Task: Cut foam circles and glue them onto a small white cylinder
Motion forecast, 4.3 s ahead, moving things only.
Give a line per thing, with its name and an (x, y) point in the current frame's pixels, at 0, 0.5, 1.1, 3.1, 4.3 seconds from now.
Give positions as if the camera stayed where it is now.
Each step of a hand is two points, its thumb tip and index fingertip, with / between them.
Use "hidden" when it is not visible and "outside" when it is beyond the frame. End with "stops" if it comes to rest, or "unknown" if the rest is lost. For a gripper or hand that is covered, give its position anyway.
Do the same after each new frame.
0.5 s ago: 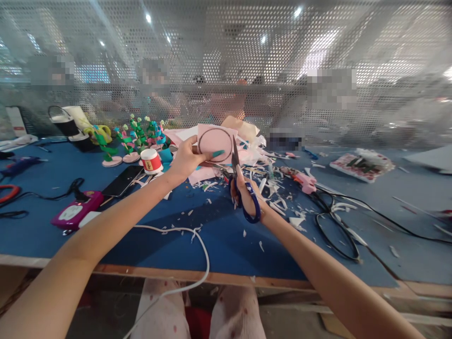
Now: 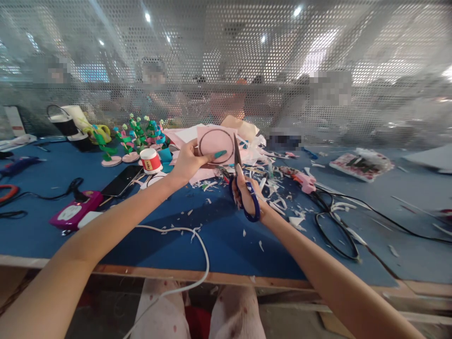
left hand: (225, 155)/(213, 144) (224, 153)/(210, 148) (218, 149)/(197, 153) (214, 152)/(199, 151) (216, 148)/(208, 148)

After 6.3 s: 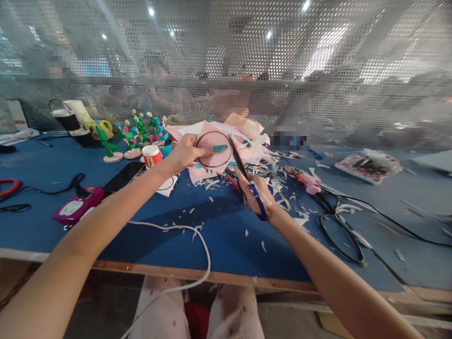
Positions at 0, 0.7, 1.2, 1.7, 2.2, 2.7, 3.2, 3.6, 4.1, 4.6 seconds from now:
left hand: (224, 153)/(213, 150) (220, 152)/(208, 151) (222, 151)/(205, 154) (223, 151)/(209, 152) (222, 150)/(206, 151) (220, 151)/(196, 152) (223, 154)/(206, 156) (219, 154)/(207, 155) (219, 143)/(210, 144) (220, 150)/(208, 143)

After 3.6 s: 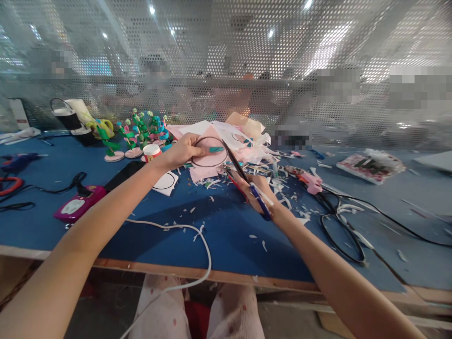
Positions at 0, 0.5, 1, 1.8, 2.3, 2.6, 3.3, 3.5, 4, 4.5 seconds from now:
left hand: (220, 153)/(208, 154) (220, 142)/(211, 143) (222, 149)/(210, 142) (224, 150)/(210, 143) (223, 149)/(209, 142) (223, 151)/(206, 146) (222, 148)/(208, 142) (220, 142)/(208, 140) (225, 149)/(209, 145) (224, 148)/(209, 143)

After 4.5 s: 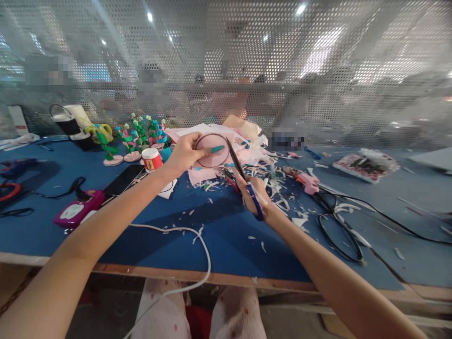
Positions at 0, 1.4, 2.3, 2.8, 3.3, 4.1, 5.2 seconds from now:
left hand: (221, 151)/(207, 146) (224, 152)/(207, 149) (223, 157)/(202, 152) (221, 150)/(200, 151) (221, 151)/(199, 153) (218, 151)/(210, 145) (219, 154)/(211, 140)

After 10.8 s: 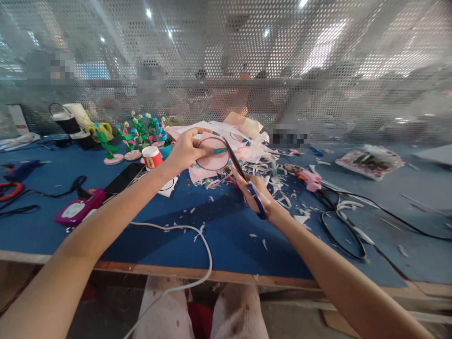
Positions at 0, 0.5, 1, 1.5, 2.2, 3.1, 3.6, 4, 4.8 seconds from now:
left hand: (219, 153)/(213, 136) (217, 155)/(213, 137) (221, 150)/(213, 138) (224, 150)/(216, 151) stops

